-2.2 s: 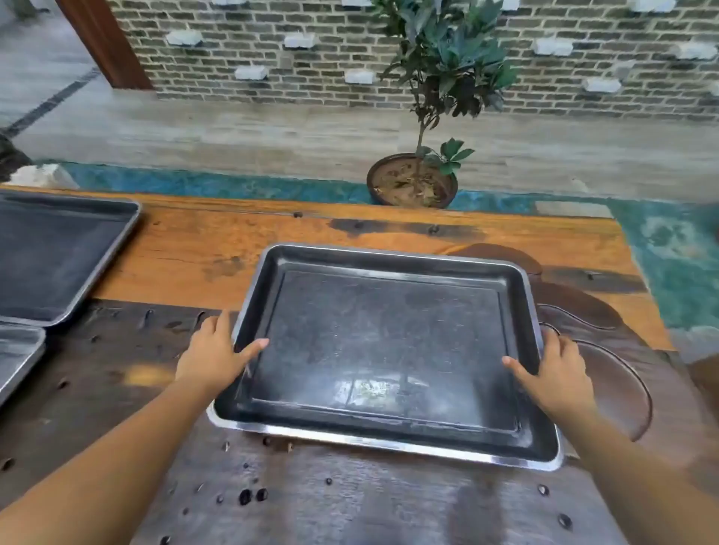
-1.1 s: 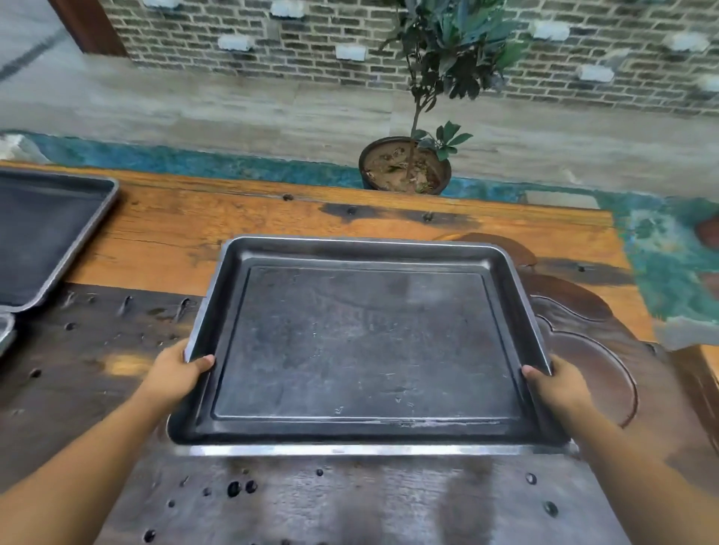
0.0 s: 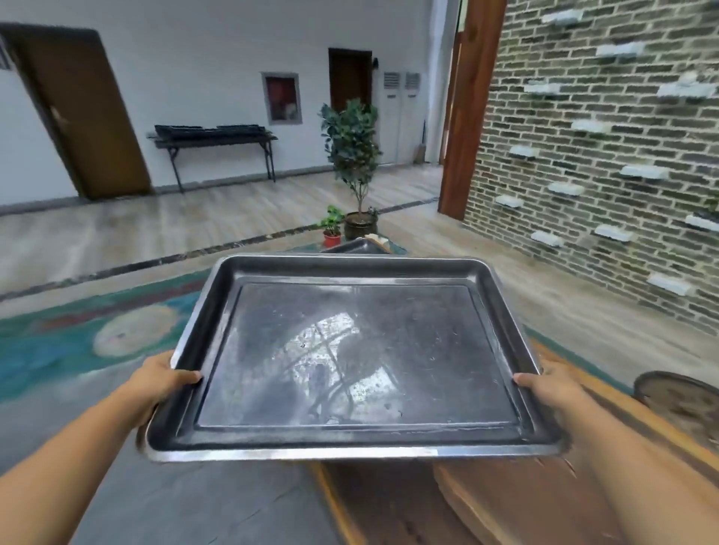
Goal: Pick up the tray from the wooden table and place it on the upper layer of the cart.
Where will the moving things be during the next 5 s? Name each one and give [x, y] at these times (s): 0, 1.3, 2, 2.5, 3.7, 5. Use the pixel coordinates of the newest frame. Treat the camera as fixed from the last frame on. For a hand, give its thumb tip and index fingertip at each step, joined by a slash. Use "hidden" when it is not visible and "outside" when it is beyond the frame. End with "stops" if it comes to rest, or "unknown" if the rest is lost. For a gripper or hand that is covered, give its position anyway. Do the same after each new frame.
dark deep metal tray: [354, 351] outside outside outside outside outside
left hand: [199, 381]/[196, 368] outside outside outside outside outside
right hand: [512, 379]/[519, 377] [140, 254]/[141, 251] outside outside outside outside

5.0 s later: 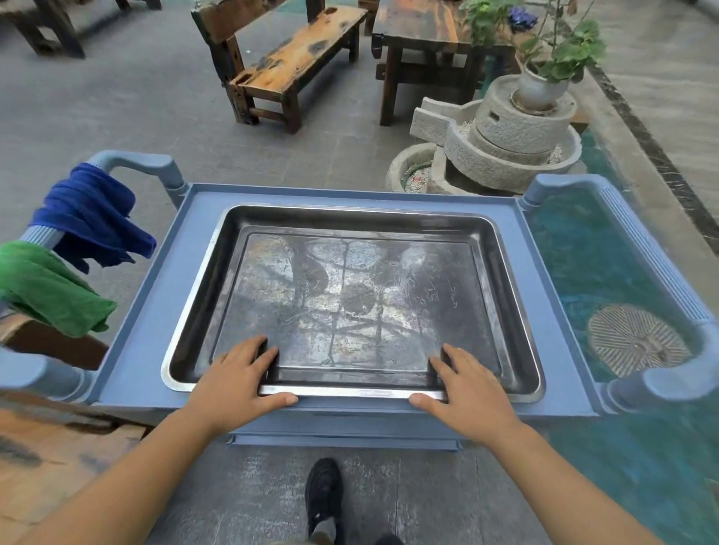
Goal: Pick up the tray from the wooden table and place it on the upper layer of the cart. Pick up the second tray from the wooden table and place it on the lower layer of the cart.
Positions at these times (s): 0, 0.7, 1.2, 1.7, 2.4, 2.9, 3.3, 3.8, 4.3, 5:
dark deep metal tray: [355, 299] [346, 297] [346, 296] [344, 298] stops
left hand: [293, 395]/[275, 344] [322, 389]/[287, 351] [327, 384]/[290, 351] [326, 388]/[295, 370] [435, 335]/[438, 327] outside unknown
right hand: [413, 394]/[432, 352] [432, 363]/[436, 322] [433, 354]/[437, 316] [442, 358]/[450, 326] [551, 421]/[558, 408] outside unknown

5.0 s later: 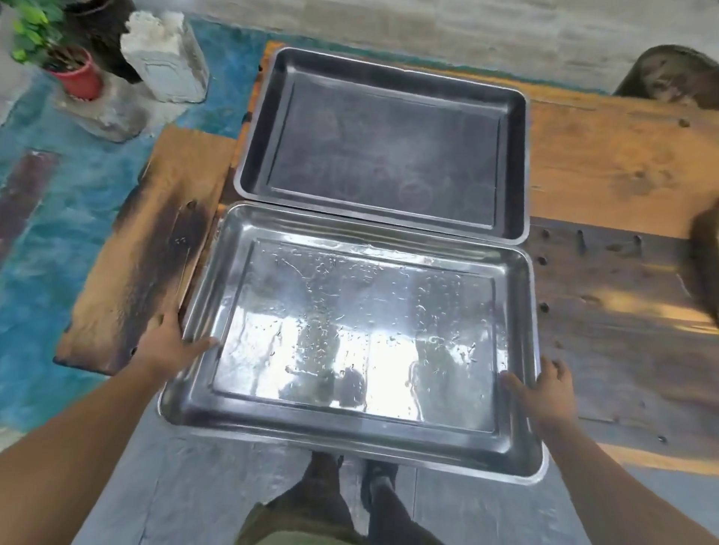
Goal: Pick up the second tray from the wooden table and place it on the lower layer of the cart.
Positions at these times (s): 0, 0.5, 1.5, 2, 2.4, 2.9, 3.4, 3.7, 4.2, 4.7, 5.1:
shiny wet steel tray: [357, 335] [360, 338] [328, 211] [104, 439] outside outside outside outside outside outside outside
left hand: [217, 340]/[174, 304] [207, 340]/[202, 327] [47, 263]/[42, 225] outside outside unknown
right hand: [502, 373]/[542, 363] [518, 376]/[541, 367] [573, 223]/[586, 224] [351, 242]/[343, 229] outside outside outside outside outside outside outside

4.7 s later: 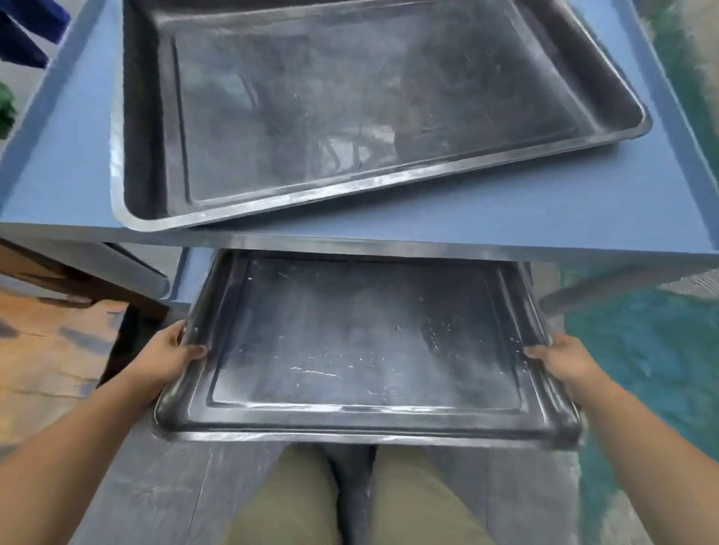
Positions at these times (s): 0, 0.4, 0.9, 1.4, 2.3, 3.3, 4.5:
shiny wet steel tray: [366, 337] [362, 274] [358, 260] [350, 279] [354, 260] [348, 241] [348, 260]
left hand: [204, 353]/[206, 334] [231, 285]/[223, 280] [233, 272]/[230, 267] [282, 315]/[281, 279] [307, 312]/[299, 285] [328, 299]/[310, 277] [300, 327]/[288, 295]
right hand: [528, 354]/[532, 350] [489, 289]/[509, 278] [477, 273]/[503, 257] [409, 306]/[432, 280] [397, 311]/[409, 281] [413, 277]/[419, 250] [413, 295]/[422, 272]

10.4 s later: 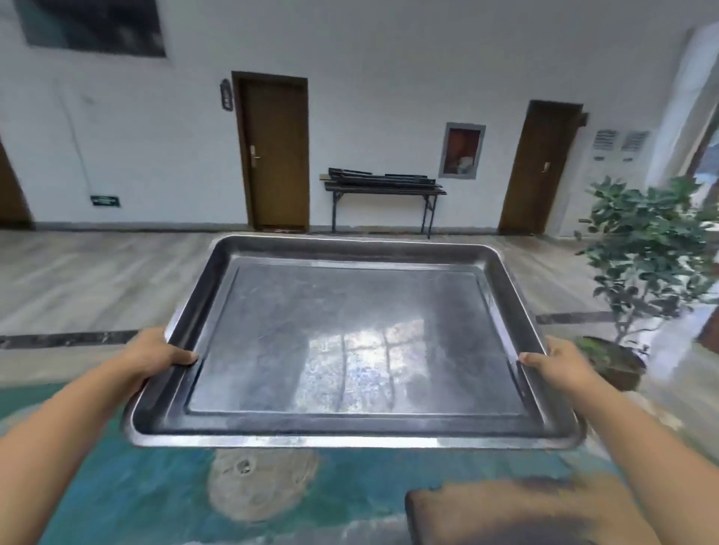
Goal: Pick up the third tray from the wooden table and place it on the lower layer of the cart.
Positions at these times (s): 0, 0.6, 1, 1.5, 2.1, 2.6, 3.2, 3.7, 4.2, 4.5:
dark matte metal tray: [356, 339] [46, 406] outside outside outside outside outside outside outside outside
left hand: [196, 362]/[187, 355] outside unknown
right hand: [522, 363]/[524, 357] [246, 327]/[245, 321] [108, 377]/[99, 370] outside outside outside outside outside outside outside

